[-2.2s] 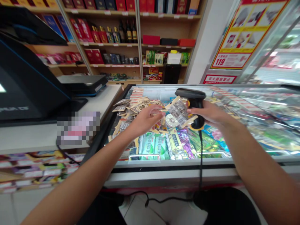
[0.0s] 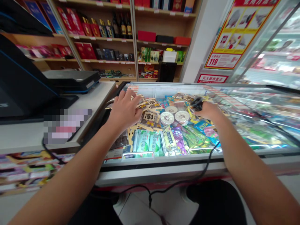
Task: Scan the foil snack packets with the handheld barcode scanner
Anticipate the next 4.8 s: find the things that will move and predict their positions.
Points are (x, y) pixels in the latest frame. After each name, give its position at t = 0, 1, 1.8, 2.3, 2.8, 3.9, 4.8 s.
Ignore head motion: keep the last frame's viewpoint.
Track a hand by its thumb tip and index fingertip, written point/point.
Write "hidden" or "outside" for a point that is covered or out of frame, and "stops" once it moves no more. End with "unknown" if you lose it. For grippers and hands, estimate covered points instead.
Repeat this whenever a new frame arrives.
black handheld barcode scanner: (197, 104) (183, 98) (208, 88) (257, 103) (273, 107) (217, 98) (217, 101)
tan-edged foil snack packet: hidden (151, 102) (138, 89) hidden hidden hidden hidden
tan-edged foil snack packet: hidden hidden hidden hidden (228, 135) (181, 95) (178, 96)
left hand: (138, 108)/(142, 102) (144, 101)/(145, 106) (133, 96)/(137, 89) (145, 105)/(152, 97) (217, 136)/(223, 128) (187, 99)/(179, 94) (184, 100)/(176, 94)
right hand: (194, 113)/(199, 109) (172, 108)/(176, 108) (201, 91)/(202, 92) (268, 99)/(257, 97) (291, 107)/(270, 104) (229, 87)/(209, 100) (231, 89)/(210, 104)

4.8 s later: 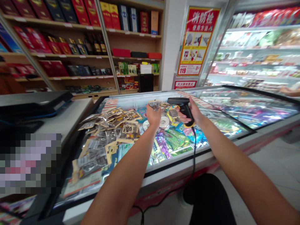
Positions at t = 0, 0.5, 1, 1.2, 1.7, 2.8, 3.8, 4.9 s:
black handheld barcode scanner: (183, 106) (189, 104) (199, 102) (197, 102) (185, 106) (185, 107) (184, 110) (192, 103)
tan-edged foil snack packet: hidden hidden (181, 113) (174, 115) (159, 106) hidden hidden hidden
left hand: (160, 108)/(152, 104) (154, 114)/(152, 112) (181, 119)/(177, 111) (174, 117)/(169, 112) (160, 110)/(157, 102) (170, 115)/(167, 111) (156, 114)/(157, 109) (162, 115)/(160, 113)
right hand: (190, 96)/(180, 110) (194, 95)/(186, 105) (208, 95)/(196, 102) (206, 94)/(194, 102) (190, 98)/(183, 110) (188, 97)/(185, 108) (185, 104)/(184, 113) (187, 111)/(189, 109)

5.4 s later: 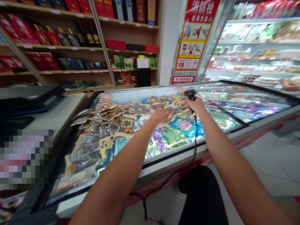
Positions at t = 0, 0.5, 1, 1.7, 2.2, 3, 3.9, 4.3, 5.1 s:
black handheld barcode scanner: (191, 96) (183, 104) (180, 108) (198, 94) (204, 93) (214, 91) (205, 91) (190, 94) (178, 104)
tan-edged foil snack packet: (178, 109) (164, 113) (157, 109) hidden hidden hidden hidden hidden hidden
tan-edged foil snack packet: hidden hidden hidden hidden hidden hidden (169, 103) (163, 95) (139, 103)
left hand: (171, 117)/(173, 111) (164, 112)/(160, 107) (158, 109)/(153, 104) (150, 107)/(148, 106) (170, 97)/(161, 96) (190, 106)/(180, 99) (173, 105)/(167, 101) (162, 95)/(160, 89) (137, 102)/(133, 96)
right hand: (185, 101)/(187, 102) (179, 104)/(183, 108) (179, 107)/(181, 114) (198, 88)/(196, 93) (207, 87)/(203, 92) (218, 87)/(215, 91) (207, 85)/(204, 90) (189, 93)/(187, 97) (178, 110)/(180, 113)

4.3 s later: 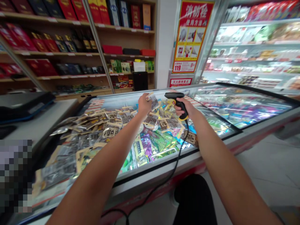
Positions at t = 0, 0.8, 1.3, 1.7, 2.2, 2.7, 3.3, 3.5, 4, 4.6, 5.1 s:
black handheld barcode scanner: (178, 101) (163, 113) (163, 110) (165, 109) (163, 111) (165, 113) (168, 117) (168, 114) (168, 112) stops
tan-edged foil snack packet: (152, 101) (126, 110) hidden hidden hidden hidden hidden hidden hidden hidden hidden
tan-edged foil snack packet: hidden (148, 122) (148, 122) (148, 122) (148, 121) (151, 121) (148, 120) (145, 120) (136, 119) hidden hidden
tan-edged foil snack packet: hidden (161, 126) (161, 126) (161, 126) (161, 126) (161, 126) (161, 126) (161, 126) (161, 126) (162, 125) (138, 113)
left hand: (151, 101)/(150, 95) (123, 109)/(120, 104) (110, 111)/(110, 99) (133, 119)/(133, 117) (146, 128)/(141, 122) (155, 125)/(149, 115) (151, 126)/(144, 115) (149, 125)/(145, 116) (141, 122)/(134, 118) (162, 131)/(161, 128) (130, 110)/(133, 117)
right hand: (176, 100)/(175, 104) (163, 119)/(166, 121) (162, 115)/(165, 118) (162, 114)/(166, 116) (162, 116)/(164, 120) (163, 117)/(168, 121) (167, 121)/(172, 124) (167, 119)/(172, 121) (166, 116)/(172, 118) (166, 112)/(171, 116) (167, 116)/(168, 118)

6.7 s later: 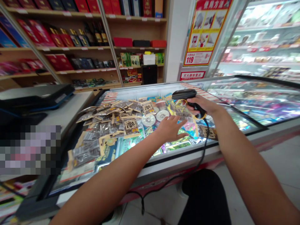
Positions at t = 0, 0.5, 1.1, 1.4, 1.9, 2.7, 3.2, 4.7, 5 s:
black handheld barcode scanner: (188, 97) (184, 103) (183, 105) (182, 105) (182, 104) (178, 99) (175, 94) (200, 104) (198, 102)
left hand: (188, 135)/(186, 120) (183, 134)/(175, 117) unknown
right hand: (185, 102)/(188, 105) (183, 106)/(186, 111) (182, 107)/(185, 113) (181, 107)/(184, 113) (181, 104)/(183, 111) (172, 100)/(179, 104) (170, 95)/(176, 98) (200, 111)/(198, 114) (197, 113)/(198, 112)

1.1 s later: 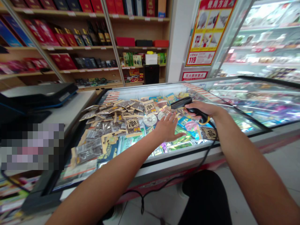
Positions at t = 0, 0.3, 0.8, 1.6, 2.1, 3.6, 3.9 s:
black handheld barcode scanner: (186, 104) (185, 105) (184, 103) (180, 99) (178, 93) (203, 104) (201, 102)
right hand: (184, 107)/(187, 113) (183, 106)/(186, 113) (183, 104)/(185, 111) (174, 100)/(181, 103) (172, 95)/(179, 97) (203, 111)/(200, 114) (200, 113)/(201, 112)

